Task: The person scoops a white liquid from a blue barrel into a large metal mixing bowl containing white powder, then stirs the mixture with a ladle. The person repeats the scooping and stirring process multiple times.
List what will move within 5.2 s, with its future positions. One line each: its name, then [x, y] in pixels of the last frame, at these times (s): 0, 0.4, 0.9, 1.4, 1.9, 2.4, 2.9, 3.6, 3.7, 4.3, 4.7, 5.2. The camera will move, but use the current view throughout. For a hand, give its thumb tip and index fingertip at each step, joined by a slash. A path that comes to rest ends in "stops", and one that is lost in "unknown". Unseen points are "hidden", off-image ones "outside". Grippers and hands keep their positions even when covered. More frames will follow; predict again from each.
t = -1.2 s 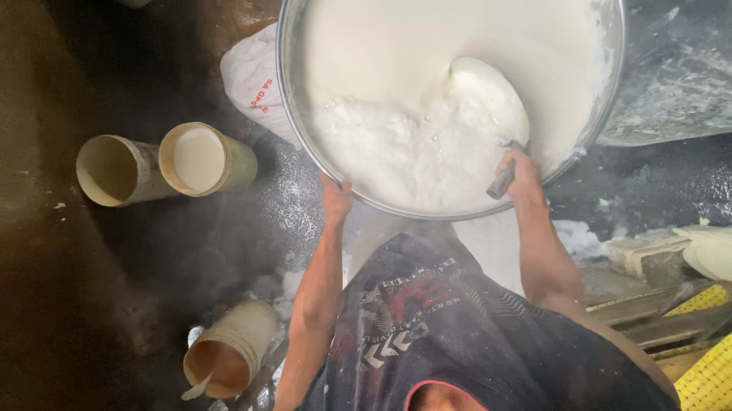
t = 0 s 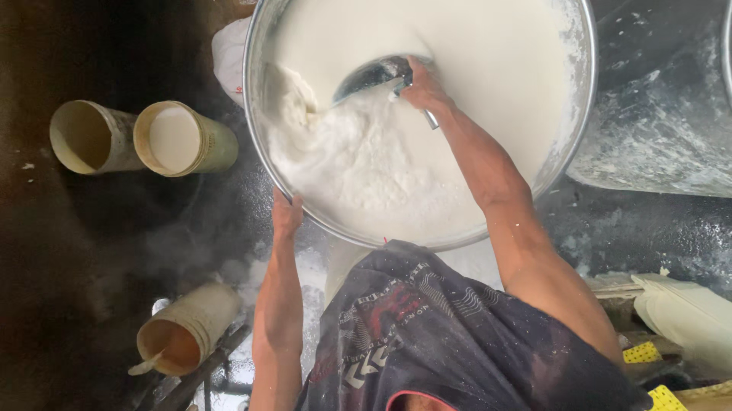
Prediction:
large round metal ladle: [383, 82] [441, 104] [457, 161] [407, 201] outside outside outside outside outside [460, 228] [549, 287] outside
left hand: [299, 192]/[282, 175] [305, 188]/[292, 174] [314, 185]/[316, 190] [316, 180]/[319, 185] [358, 234]/[365, 234] [428, 365]/[432, 348] [407, 318]/[402, 304] [394, 243]/[401, 227] [387, 225]/[394, 208] [381, 172]/[391, 165] [431, 200]/[441, 193] [474, 347]/[488, 328]
right hand: [393, 88]/[404, 40] [441, 111]/[470, 68] [458, 167]/[489, 147] [419, 245]/[454, 217] outside outside outside outside outside [436, 286]/[430, 298] [490, 338]/[504, 342] outside

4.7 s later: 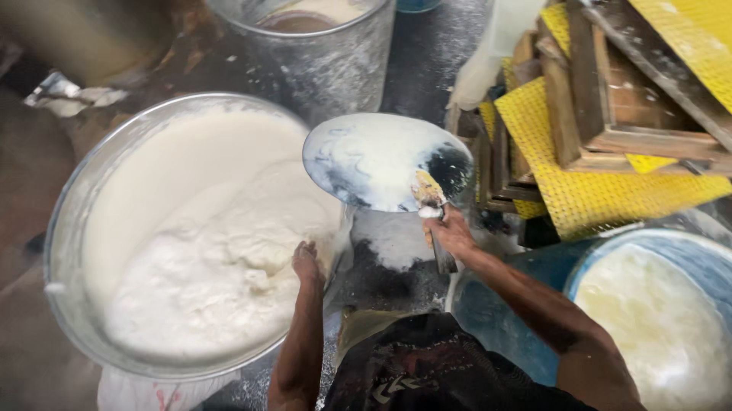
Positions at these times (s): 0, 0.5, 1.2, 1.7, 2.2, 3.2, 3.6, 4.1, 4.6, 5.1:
large round metal ladle: [389, 166] [712, 316] [655, 316] [576, 254] [365, 223] [205, 175] [147, 227] [164, 272] [224, 217] [288, 180]
left hand: [303, 237]/[303, 228] [439, 235]/[427, 220] [422, 260]/[409, 251] [296, 333]/[307, 330] [224, 347]/[226, 349] [234, 352]/[215, 377] [228, 353]/[209, 380] [222, 352]/[201, 376] [214, 349]/[194, 378] [208, 351]/[186, 379]
right hand: [426, 219]/[433, 209] [671, 350]/[670, 355] [627, 365]/[620, 369] [589, 325]/[590, 330] [401, 267]/[409, 275] [231, 178]/[239, 175] [166, 226]/[169, 219] [192, 261]/[149, 240] [255, 213]/[221, 183] [322, 191]/[321, 175]

